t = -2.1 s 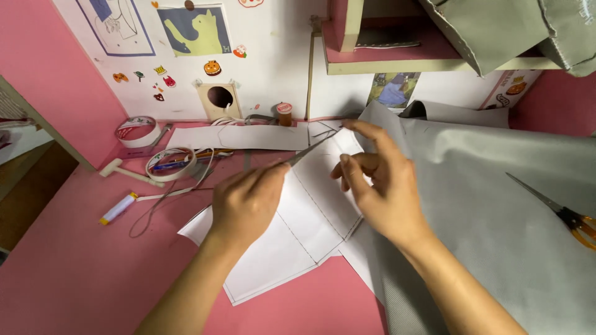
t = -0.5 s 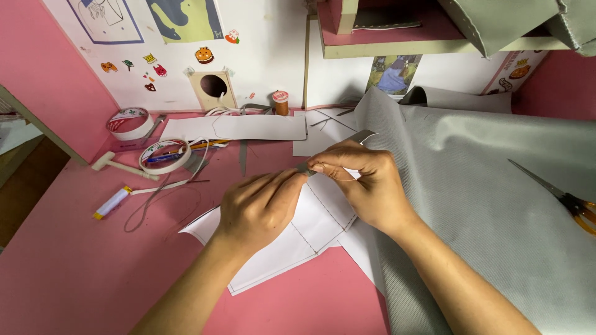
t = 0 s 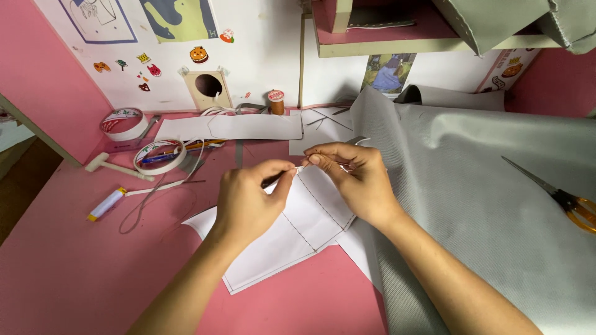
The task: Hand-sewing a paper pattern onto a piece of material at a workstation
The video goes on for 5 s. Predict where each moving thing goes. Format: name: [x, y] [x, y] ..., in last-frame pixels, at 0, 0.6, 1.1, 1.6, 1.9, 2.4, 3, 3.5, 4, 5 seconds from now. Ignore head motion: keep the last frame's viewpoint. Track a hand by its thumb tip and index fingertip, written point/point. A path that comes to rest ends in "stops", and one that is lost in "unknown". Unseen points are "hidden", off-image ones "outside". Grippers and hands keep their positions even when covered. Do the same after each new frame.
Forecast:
white paper pattern stitched to gray fabric: [289, 220] [287, 218] [286, 219] [286, 218] [286, 218] [286, 218] [282, 221] [284, 223] [282, 230] [278, 245]
sewing needle with thread: [305, 160] [306, 162] [304, 166] [304, 168] [303, 169] [300, 175] [294, 178] [297, 170] [296, 173] [294, 182]
left hand: [289, 174]/[292, 169] [285, 175]/[295, 181] [292, 177]/[299, 184] [292, 177]/[299, 183] [290, 178]/[297, 184] [282, 176]/[285, 191] [286, 183]/[285, 194] [283, 181]/[292, 178] [283, 179]/[292, 176] [258, 168]/[262, 164]
right hand: [311, 154]/[303, 152] [308, 156]/[303, 153] [307, 157]/[301, 155] [306, 161]/[301, 159] [302, 162]/[298, 163] [303, 169]/[298, 168] [296, 171]/[293, 173] [298, 159]/[298, 169] [301, 162]/[299, 170] [303, 169]/[302, 159]

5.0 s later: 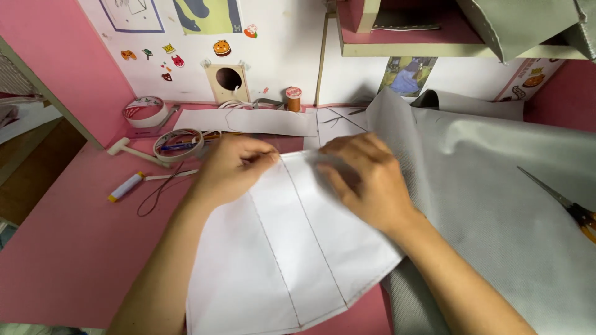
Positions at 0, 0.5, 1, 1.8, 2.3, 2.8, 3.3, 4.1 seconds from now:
white paper pattern stitched to gray fabric: [291, 237] [309, 255] [310, 257] [325, 231] [333, 227] stops
sewing needle with thread: [309, 177] [308, 183] [333, 154] [365, 135] [316, 166] stops
left hand: [274, 161]/[278, 157] [299, 179]/[305, 180] [300, 194]/[300, 191] [298, 167]/[299, 165] [304, 166]/[308, 161] [305, 165]/[308, 160] [307, 167]/[308, 161] [304, 169]/[312, 165]
right hand: [320, 165]/[320, 155] [321, 183]/[318, 173] [355, 139]/[346, 144] [371, 145]/[369, 130] [323, 170]/[313, 176] [324, 171]/[313, 176] [327, 173]/[316, 177] [325, 172]/[317, 180]

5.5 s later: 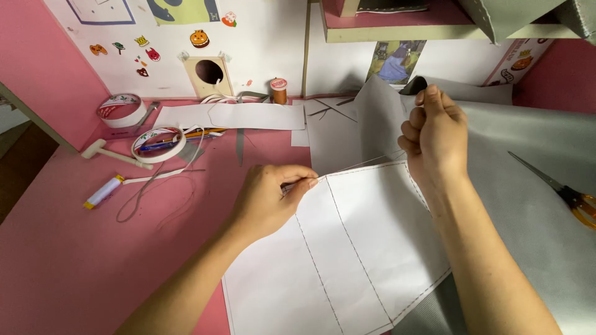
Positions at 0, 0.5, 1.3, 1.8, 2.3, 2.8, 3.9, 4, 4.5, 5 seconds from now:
white paper pattern stitched to gray fabric: [332, 251] [331, 254] [324, 225] [324, 221] [325, 222] [327, 221] [319, 217] [306, 211] stops
sewing needle with thread: [426, 86] [440, 82] [303, 158] [305, 157] [307, 159] [306, 159] [315, 156] [324, 139] [329, 137] [317, 154]
left hand: [308, 185]/[317, 180] [308, 186]/[316, 181] [291, 164]/[294, 159] [289, 159]/[291, 151] [292, 160]/[294, 152] [291, 163]/[293, 156] [285, 157]/[288, 152] [274, 153]/[278, 150] [302, 171]/[306, 172] [303, 171]/[307, 170]
right hand: [435, 87]/[420, 102] [447, 84]/[424, 98] [310, 161]/[310, 173] [317, 163]/[309, 168] [316, 166]/[307, 168] [314, 165]/[305, 168] [324, 161]/[318, 166] [335, 149]/[329, 151] [336, 136]/[325, 135] [317, 148]/[311, 151]

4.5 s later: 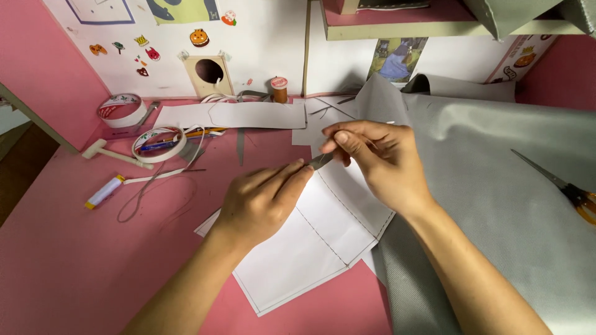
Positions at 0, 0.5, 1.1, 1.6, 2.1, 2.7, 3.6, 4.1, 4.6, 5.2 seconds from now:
white paper pattern stitched to gray fabric: [309, 216] [308, 216] [309, 216] [309, 216] [309, 218] [312, 220] [324, 240] [325, 237] [302, 217] [319, 223]
sewing needle with thread: [331, 137] [318, 154] [321, 154] [314, 162] [311, 167] [310, 169] [296, 167] [298, 165] [370, 105] [352, 126]
left hand: [303, 171]/[307, 172] [304, 171]/[309, 170] [306, 171]/[311, 172] [303, 171]/[309, 173] [298, 170]/[307, 175] [292, 174]/[297, 177] [292, 168]/[297, 176] [295, 170]/[298, 176] [269, 156]/[274, 159] [283, 159]/[283, 159]
right hand: [337, 136]/[326, 135] [318, 148]/[312, 151] [319, 147]/[310, 150] [319, 155]/[312, 157] [312, 165]/[314, 168] [315, 169]/[312, 166] [303, 168]/[308, 174] [304, 164]/[308, 173] [372, 112]/[370, 116] [358, 139]/[353, 127]

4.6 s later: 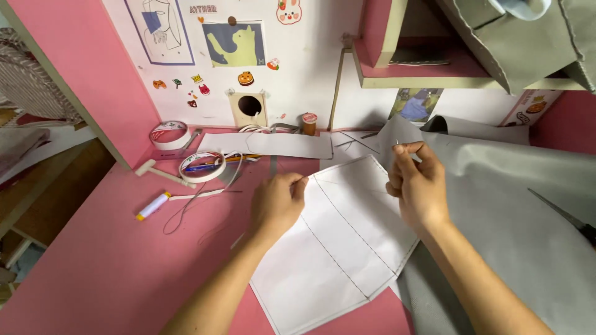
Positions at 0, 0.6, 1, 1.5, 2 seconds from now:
white paper pattern stitched to gray fabric: [331, 240] [349, 246] [360, 253] [361, 251] [363, 249]
sewing needle with thread: [398, 143] [380, 160] [339, 194] stops
left hand: [304, 182]/[307, 185] [318, 186]/[317, 186] [333, 194]/[332, 189] stops
right hand: [399, 149]/[397, 152] [385, 171]/[381, 161] [343, 196]/[336, 200] [350, 195]/[339, 197] [350, 195]/[341, 196]

